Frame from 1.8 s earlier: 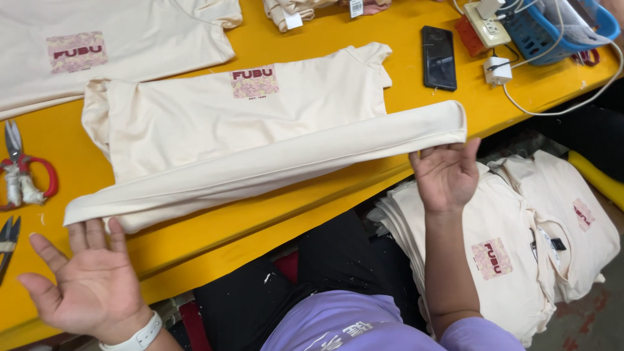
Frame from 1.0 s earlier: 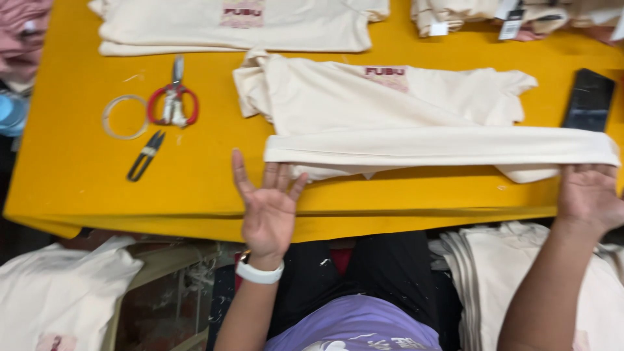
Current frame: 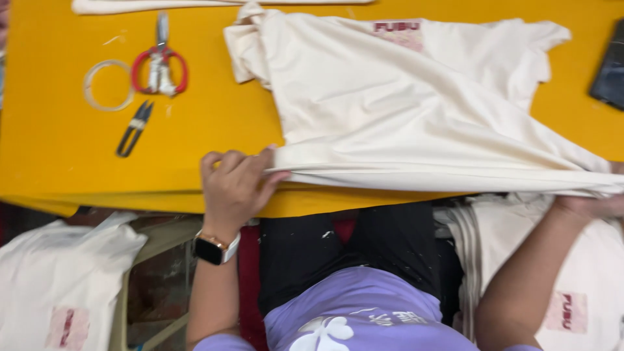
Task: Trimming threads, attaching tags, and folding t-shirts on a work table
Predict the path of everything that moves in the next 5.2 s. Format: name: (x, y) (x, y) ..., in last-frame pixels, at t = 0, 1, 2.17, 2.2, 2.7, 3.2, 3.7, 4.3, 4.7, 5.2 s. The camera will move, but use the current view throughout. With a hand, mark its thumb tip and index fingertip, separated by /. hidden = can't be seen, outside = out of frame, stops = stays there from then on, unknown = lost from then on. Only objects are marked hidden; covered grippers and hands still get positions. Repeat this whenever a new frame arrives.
cream FUBU t-shirt: (400, 102) (395, 126) (390, 85) stops
red-handled scissors: (161, 57) (161, 57) (294, 133) (305, 139) (372, 160) (375, 159) (362, 175) (370, 186) (359, 185) (383, 152)
left hand: (286, 178)/(271, 154) (213, 185)/(205, 165) (313, 155)/(309, 135) (321, 157)/(318, 138) (392, 164)/(382, 154) (378, 165)/(371, 153) (350, 199)/(356, 170) (355, 209)/(362, 184) (355, 204)/(358, 186) (387, 170)/(383, 150)

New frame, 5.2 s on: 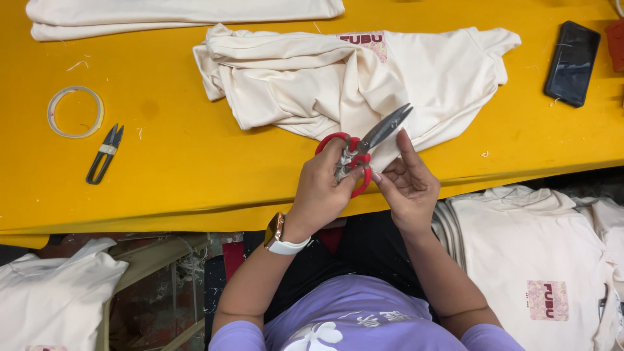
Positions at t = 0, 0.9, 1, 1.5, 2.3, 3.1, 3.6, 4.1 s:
red-handled scissors: (357, 152) (345, 162) (357, 170) (337, 191) (347, 192) (335, 174) (338, 196) (348, 200)
left hand: (362, 169)/(357, 150) (362, 171)/(348, 160) (358, 172)/(354, 162) (329, 217)/(330, 186) (337, 216)/(342, 186) (354, 185)/(345, 174) (339, 220)/(335, 195) (337, 226)/(341, 203)
right hand: (372, 177)/(404, 136) (373, 176)/(402, 131) (372, 177)/(401, 131) (388, 173)/(415, 129) (380, 179)/(408, 139) (376, 180)/(397, 131) (375, 180)/(395, 141) (375, 185)/(398, 146)

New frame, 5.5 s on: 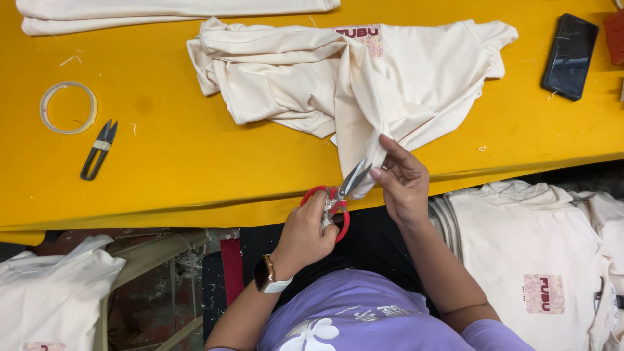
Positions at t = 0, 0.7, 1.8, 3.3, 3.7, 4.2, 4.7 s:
red-handled scissors: (338, 197) (342, 195) (346, 198) (355, 194) (342, 198) (352, 194) (352, 195)
left hand: (328, 223)/(330, 202) (333, 222)/(335, 200) (334, 225)/(338, 206) (345, 223)/(346, 198) (334, 223)/(336, 200) (345, 221)/(345, 194) (341, 222)/(342, 196)
right hand: (371, 172)/(385, 139) (368, 177)/(384, 141) (375, 173)/(388, 146) (377, 181)/(397, 146) stops

